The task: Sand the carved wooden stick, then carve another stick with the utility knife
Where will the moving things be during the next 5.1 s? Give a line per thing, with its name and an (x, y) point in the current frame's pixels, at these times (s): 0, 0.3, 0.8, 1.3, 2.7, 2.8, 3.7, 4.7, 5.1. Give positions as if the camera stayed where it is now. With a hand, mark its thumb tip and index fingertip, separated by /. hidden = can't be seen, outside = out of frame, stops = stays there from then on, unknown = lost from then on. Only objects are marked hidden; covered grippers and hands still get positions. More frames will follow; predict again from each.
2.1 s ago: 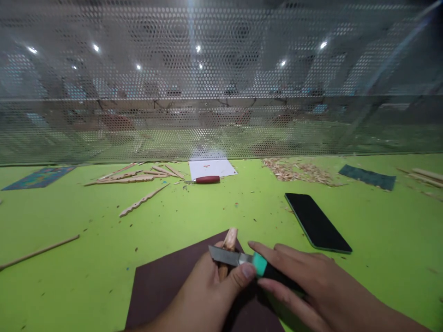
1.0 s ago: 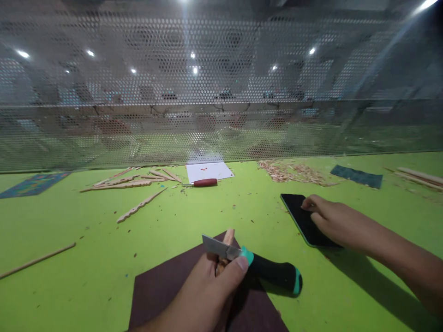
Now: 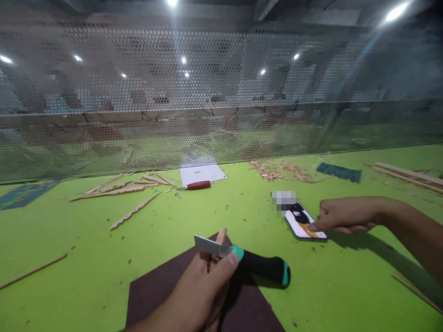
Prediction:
utility knife with black and green handle: (242, 256) (241, 256) (242, 256) (240, 249) (245, 253) (246, 259) (249, 242) (254, 234) (248, 249)
left hand: (238, 253)/(242, 244) (238, 253)/(239, 242) (239, 253)/(243, 247) (241, 249)/(247, 250) (249, 267)/(247, 234) (249, 269)/(239, 229) (250, 263)/(255, 246) (241, 249)/(253, 255) (240, 252)/(246, 249)
right hand: (304, 222)/(351, 233) (300, 226)/(347, 235) (267, 219)/(288, 230) (250, 266)/(242, 262) (253, 269)/(251, 266) (253, 277)/(252, 273) (255, 254)/(254, 256) (261, 243)/(249, 229) (255, 264)/(242, 247)

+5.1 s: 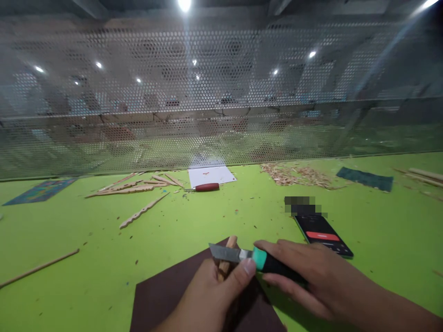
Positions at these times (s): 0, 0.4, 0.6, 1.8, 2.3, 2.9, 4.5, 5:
utility knife with black and green handle: (259, 259) (262, 251) (260, 266) (258, 270) (262, 261) (262, 248) (264, 257) (261, 251)
thick wooden stick with dark ring mark: (225, 265) (227, 270) (229, 274) (227, 258) (227, 265) stops
left hand: (251, 263)/(257, 258) (258, 270)/(268, 262) (269, 287)/(264, 248) (256, 270)/(249, 244) (257, 269)/(263, 260) (252, 256)/(262, 272) (256, 264)/(265, 262) (249, 253)/(261, 275)
right hand: (267, 276)/(253, 256) (273, 265)/(258, 246) (270, 281)/(254, 259) (267, 281)/(252, 262) (270, 276)/(264, 274) (271, 261)/(257, 243) (271, 268)/(265, 267) (271, 266)/(258, 248)

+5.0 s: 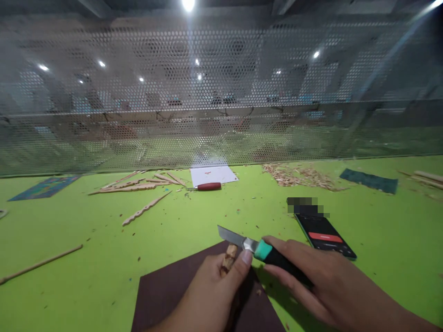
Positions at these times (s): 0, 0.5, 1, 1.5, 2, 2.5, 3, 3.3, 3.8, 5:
utility knife with black and green handle: (264, 251) (265, 259) (273, 227) (269, 246) (264, 258) (284, 209) (272, 238) (272, 243) (274, 231) (276, 244)
thick wooden stick with dark ring mark: (228, 263) (227, 265) (228, 260) (232, 266) (229, 266) (231, 270) (230, 268) (231, 269) (229, 253) (230, 264)
left hand: (252, 251)/(263, 274) (259, 262)/(258, 273) (246, 248)/(244, 274) (259, 264)/(255, 259) (260, 256)/(252, 264) (256, 255)/(253, 276) (263, 265)/(259, 266) (263, 267)/(261, 271) (252, 247)/(256, 258) (276, 269)/(258, 261)
right hand: (273, 265)/(261, 248) (273, 271)/(265, 262) (280, 240)/(268, 225) (277, 259)/(264, 251) (273, 272)/(255, 258) (283, 230)/(277, 221) (279, 249)/(264, 233) (278, 255)/(262, 240) (280, 242)/(266, 233) (282, 256)/(266, 239)

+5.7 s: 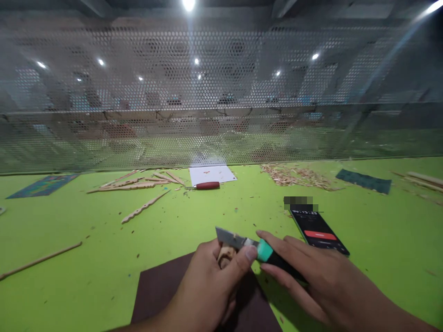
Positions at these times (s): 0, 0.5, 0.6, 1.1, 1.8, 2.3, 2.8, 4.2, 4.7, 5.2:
utility knife with black and green handle: (264, 252) (268, 252) (266, 253) (273, 233) (275, 212) (265, 246) (271, 224) (267, 235) (273, 219) (270, 246)
left hand: (257, 244)/(243, 266) (265, 251)/(255, 261) (268, 253)/(256, 259) (255, 242)/(244, 260) (252, 240)/(239, 263) (259, 250)/(253, 257) (250, 240)/(235, 261) (250, 242)/(242, 262) (249, 240)/(238, 259) (259, 250)/(257, 245)
right hand: (273, 262)/(257, 234) (277, 262)/(258, 240) (275, 265)/(256, 245) (278, 248)/(263, 225) (278, 232)/(267, 214) (273, 256)/(255, 236) (275, 239)/(263, 216) (274, 245)/(263, 228) (276, 228)/(266, 218) (278, 256)/(257, 240)

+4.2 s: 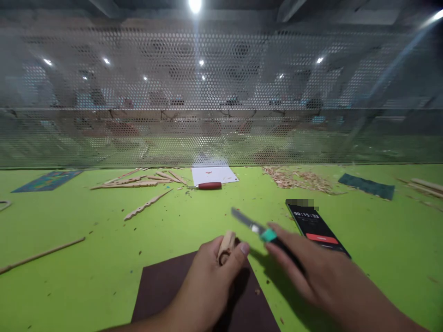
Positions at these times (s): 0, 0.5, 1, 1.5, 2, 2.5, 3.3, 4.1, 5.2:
utility knife with black and green handle: (268, 236) (274, 220) (271, 247) (268, 248) (273, 235) (268, 250) (271, 231) (271, 234) (259, 257)
left hand: (251, 242)/(243, 262) (251, 240)/(239, 259) (261, 250)/(258, 246) (254, 245)/(250, 257) (249, 242)/(244, 263) (251, 248)/(253, 246) (252, 264)/(242, 257) (247, 256)/(240, 247) (255, 250)/(252, 251)
right hand: (275, 246)/(264, 229) (277, 229)/(267, 219) (279, 257)/(259, 240) (276, 259)/(257, 240) (280, 247)/(263, 224) (274, 262)/(256, 243) (275, 242)/(262, 226) (274, 236)/(262, 247) (265, 272)/(252, 259)

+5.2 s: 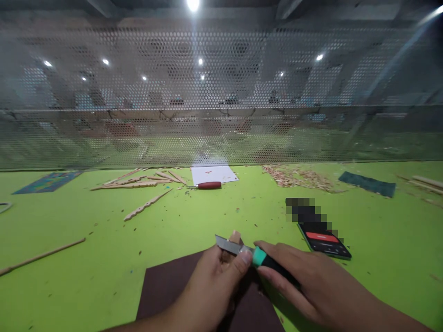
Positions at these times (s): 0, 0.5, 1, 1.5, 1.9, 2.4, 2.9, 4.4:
utility knife with black and green handle: (259, 256) (271, 227) (259, 260) (270, 231) (265, 241) (266, 242) (267, 245) (260, 256)
thick wooden stick with dark ring mark: (228, 255) (228, 254) (229, 260) (226, 254) (222, 251) (220, 247) (226, 258) (227, 257)
left hand: (255, 250)/(251, 250) (253, 246)/(243, 260) (256, 254)/(246, 235) (255, 247)/(259, 248) (247, 237)/(235, 258) (240, 234)/(231, 257) (254, 253)/(245, 259) (258, 254)/(252, 236)
right hand: (265, 272)/(252, 259) (276, 235)/(265, 228) (264, 271)/(254, 267) (273, 243)/(266, 235) (272, 251)/(261, 235) (273, 251)/(266, 240) (272, 252)/(265, 255) (266, 267)/(249, 255)

